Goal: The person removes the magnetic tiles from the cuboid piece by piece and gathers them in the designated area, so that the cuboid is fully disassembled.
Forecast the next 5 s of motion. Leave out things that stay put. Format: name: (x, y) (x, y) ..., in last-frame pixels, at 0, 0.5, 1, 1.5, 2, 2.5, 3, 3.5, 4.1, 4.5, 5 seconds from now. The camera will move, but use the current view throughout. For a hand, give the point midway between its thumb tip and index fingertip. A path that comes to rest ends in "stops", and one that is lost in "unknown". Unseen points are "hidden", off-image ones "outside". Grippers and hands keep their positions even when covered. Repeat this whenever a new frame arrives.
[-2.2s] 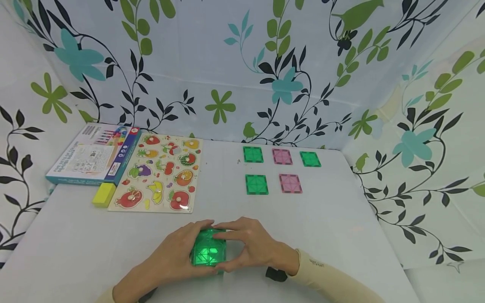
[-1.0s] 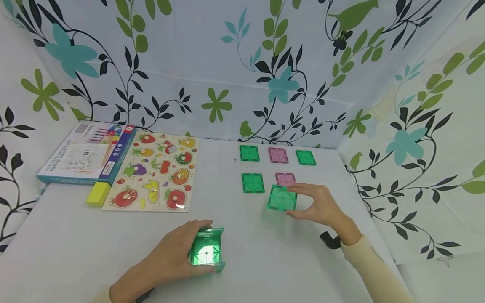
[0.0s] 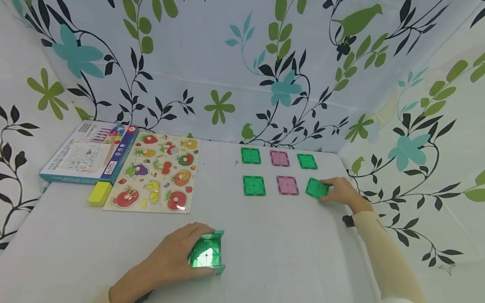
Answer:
green square magnetic tile: (208, 269) (208, 269) (208, 269) (208, 269) (208, 269) (208, 269) (204, 271) (206, 270) (230, 255) (259, 228) (260, 227)
left hand: (212, 250) (212, 250) (212, 249) (212, 250) (212, 249) (201, 238) (202, 242) stops
right hand: (314, 190) (312, 190) (311, 189) (308, 185) (264, 207) (221, 261) (203, 274) (206, 272) (232, 250) (256, 220) (255, 216)

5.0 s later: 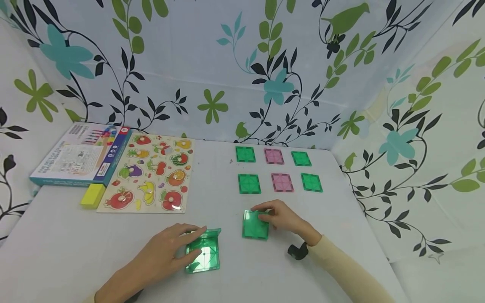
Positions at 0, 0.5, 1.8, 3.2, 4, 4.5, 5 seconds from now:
green square magnetic tile: (205, 235) (205, 235) (205, 235) (208, 230) (215, 215) (264, 200) (294, 215)
left hand: (200, 241) (200, 241) (200, 241) (190, 244) stops
right hand: (251, 214) (247, 220) (224, 224) (211, 225) (220, 210) (268, 192) (293, 204)

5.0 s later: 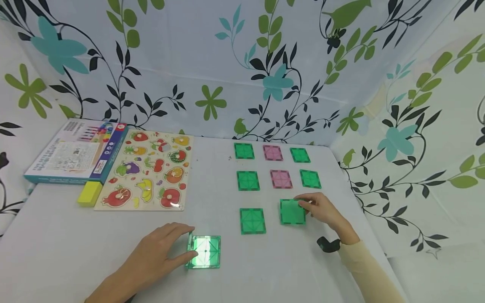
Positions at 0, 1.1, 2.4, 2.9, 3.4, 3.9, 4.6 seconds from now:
green square magnetic tile: (205, 252) (205, 252) (205, 252) (205, 251) (208, 242) (242, 205) (322, 208)
left hand: (192, 242) (193, 242) (192, 249) stops
right hand: (292, 201) (282, 216) (217, 240) (197, 254) (201, 243) (234, 206) (314, 207)

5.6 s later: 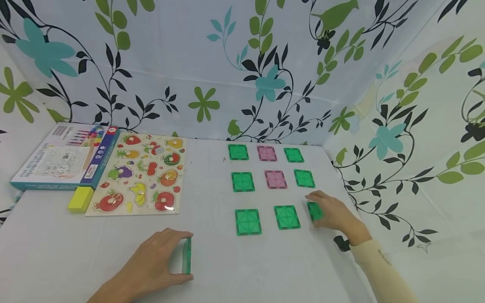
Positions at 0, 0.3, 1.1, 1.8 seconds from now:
green square magnetic tile: (187, 256) (189, 257) (194, 253) (202, 227)
left hand: (190, 255) (192, 256) (195, 251) (188, 235)
right hand: (304, 210) (275, 209) (189, 252) (197, 226)

